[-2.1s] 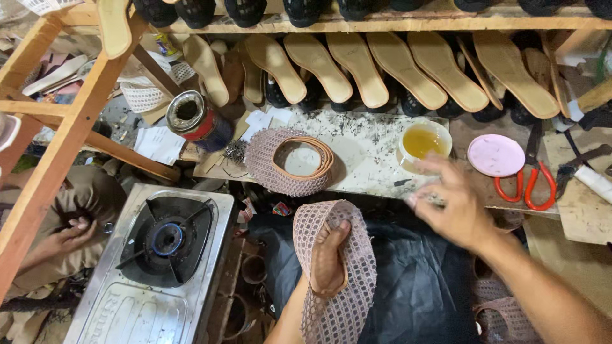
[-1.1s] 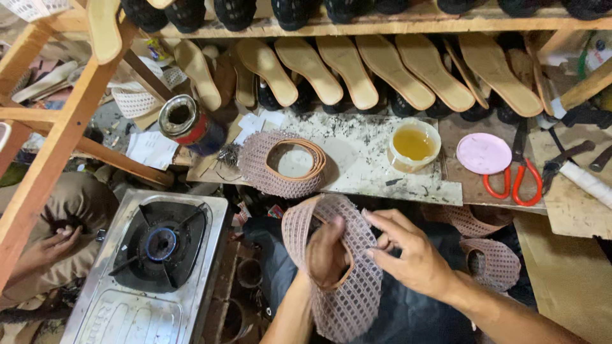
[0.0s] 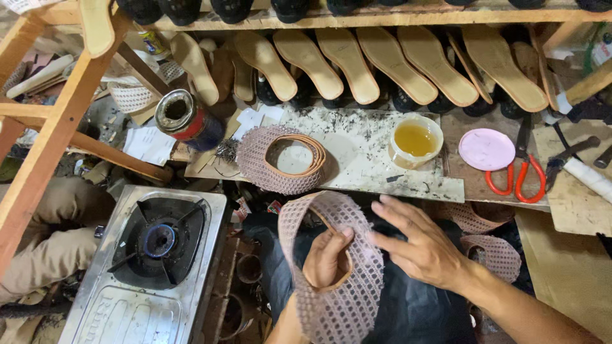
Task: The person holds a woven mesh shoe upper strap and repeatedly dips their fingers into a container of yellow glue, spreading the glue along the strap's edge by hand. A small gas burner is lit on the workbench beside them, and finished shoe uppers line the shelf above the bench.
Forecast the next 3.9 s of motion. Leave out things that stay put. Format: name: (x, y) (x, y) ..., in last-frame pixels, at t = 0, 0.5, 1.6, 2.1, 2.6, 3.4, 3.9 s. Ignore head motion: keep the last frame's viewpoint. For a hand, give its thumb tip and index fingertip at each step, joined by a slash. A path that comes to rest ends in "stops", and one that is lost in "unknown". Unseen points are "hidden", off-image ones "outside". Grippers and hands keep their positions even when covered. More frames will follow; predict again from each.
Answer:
pink woven mesh shoe upper: (339, 269) (324, 266) (335, 267) (332, 267) (326, 266) (324, 267) (332, 281)
left hand: (345, 232)/(359, 228) (330, 225)/(343, 227) (339, 225)/(353, 221) (348, 237)/(357, 244) (337, 237)/(350, 238) (335, 232)/(350, 232) (352, 248)/(365, 257)
right hand: (394, 250)/(371, 234) (401, 214)/(391, 197) (396, 242)/(376, 236) (395, 199)/(394, 174) (408, 192)/(409, 184) (394, 252)/(380, 239) (399, 173)/(402, 146)

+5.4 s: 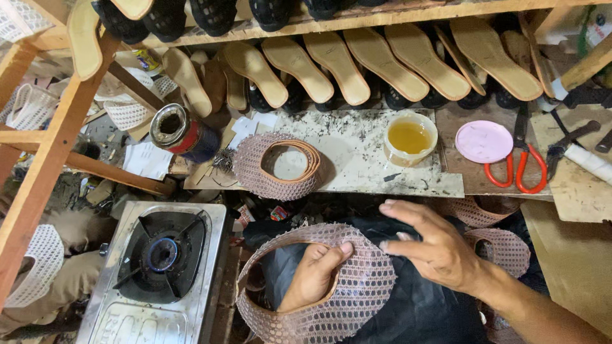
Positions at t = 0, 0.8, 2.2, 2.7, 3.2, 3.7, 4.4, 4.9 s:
pink woven mesh shoe upper: (330, 285) (330, 283) (326, 276) (339, 277) (324, 271) (330, 269) stops
left hand: (349, 247)/(362, 259) (360, 261)/(371, 254) (335, 245)/(346, 233) (341, 249)/(352, 241) (330, 244)/(339, 232) (337, 241)/(346, 226) (322, 235)/(331, 227) (332, 240)/(337, 224)
right hand: (396, 244)/(381, 241) (399, 200)/(396, 177) (391, 216)/(382, 197) (395, 222)/(371, 208) (402, 166)/(409, 144) (393, 239)/(374, 221) (403, 169)/(399, 145) (390, 233)/(385, 213)

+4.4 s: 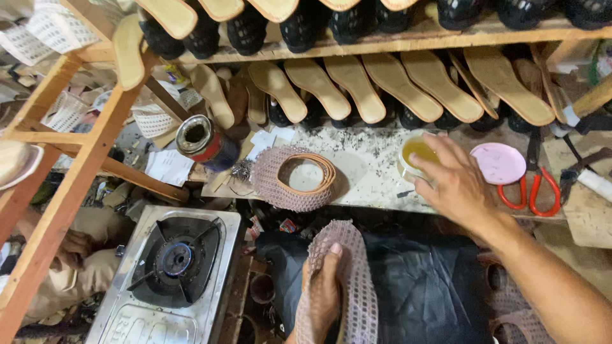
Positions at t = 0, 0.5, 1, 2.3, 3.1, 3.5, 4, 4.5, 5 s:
pink woven mesh shoe upper: (342, 284) (343, 280) (352, 284) (347, 280) (365, 282) (360, 281) (360, 284) (362, 279) (359, 274)
left hand: (333, 247)/(343, 241) (343, 253)/(348, 237) (355, 264)/(365, 244) (343, 252)/(351, 243) (367, 260)/(371, 243) (358, 253)/(360, 237) (361, 253)/(369, 248) (363, 253)/(372, 248) (367, 255)/(375, 245)
right hand: (415, 187)/(412, 163) (402, 249)/(397, 228) (406, 253)/(385, 240) (415, 200)/(406, 181) (409, 257)/(387, 238) (406, 259)/(383, 249) (404, 202)/(405, 177) (418, 228)/(414, 213) (414, 270)/(394, 264)

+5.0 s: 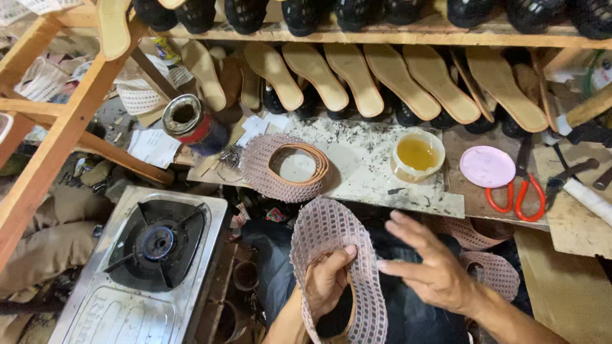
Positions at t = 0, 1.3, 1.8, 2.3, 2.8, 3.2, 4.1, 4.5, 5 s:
pink woven mesh shoe upper: (344, 268) (331, 263) (335, 263) (349, 261) (326, 272) (346, 257) (340, 267) (346, 276) (268, 255)
left hand: (353, 249)/(361, 240) (345, 248)/(352, 249) (352, 249)/(361, 252) (350, 246)/(352, 248) (335, 253)/(337, 239) (351, 251)/(360, 252) (344, 237)/(353, 227) (354, 248)/(362, 234) (320, 230)/(329, 226)
right hand: (399, 266)/(379, 260) (392, 253)/(386, 236) (392, 266)/(375, 261) (376, 271)/(375, 230) (411, 180)/(418, 159) (385, 272)/(371, 248) (392, 289)/(368, 287) (391, 269)/(375, 267) (384, 295)/(381, 265)

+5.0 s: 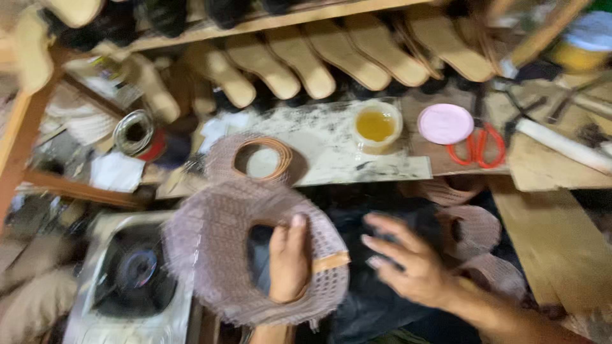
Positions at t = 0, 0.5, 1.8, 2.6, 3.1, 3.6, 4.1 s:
pink woven mesh shoe upper: (251, 256) (304, 241) (473, 233) stops
pink woven mesh shoe upper: (249, 160) (249, 160) (249, 160) (249, 160) (274, 259) (335, 268) (306, 273)
left hand: (300, 221)/(308, 215) (333, 247)/(337, 245) (297, 244)/(292, 233) (288, 203)/(273, 179) (285, 245)/(283, 237) (332, 255)/(320, 241) (329, 263)/(323, 246)
right hand: (372, 269)/(363, 242) (379, 286)/(400, 232) (487, 218)/(502, 212) (427, 246)/(431, 219) (402, 257)/(402, 232) (361, 261)/(365, 215) (380, 177)/(382, 152)

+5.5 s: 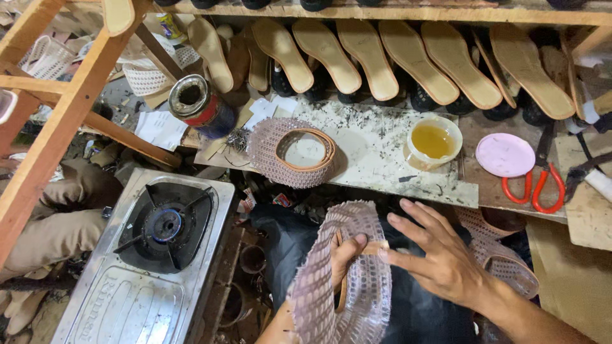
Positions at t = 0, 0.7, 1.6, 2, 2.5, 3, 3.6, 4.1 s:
pink woven mesh shoe upper: (342, 275) (328, 272) (343, 269) (320, 264) (341, 268) (321, 268) (338, 264) (321, 266)
left hand: (360, 240)/(367, 239) (332, 233)/(339, 228) (327, 220)/(334, 219) (321, 219)/(326, 211) (353, 222)/(359, 209) (328, 213)/(333, 208) (342, 215)/(351, 210) (325, 217)/(327, 214)
right hand: (401, 263)/(382, 252) (419, 165)/(430, 154) (412, 176)/(410, 157) (412, 177)/(420, 172) (393, 255)/(372, 239) (427, 172)/(434, 152) (393, 249)/(369, 236) (415, 174)/(425, 141)

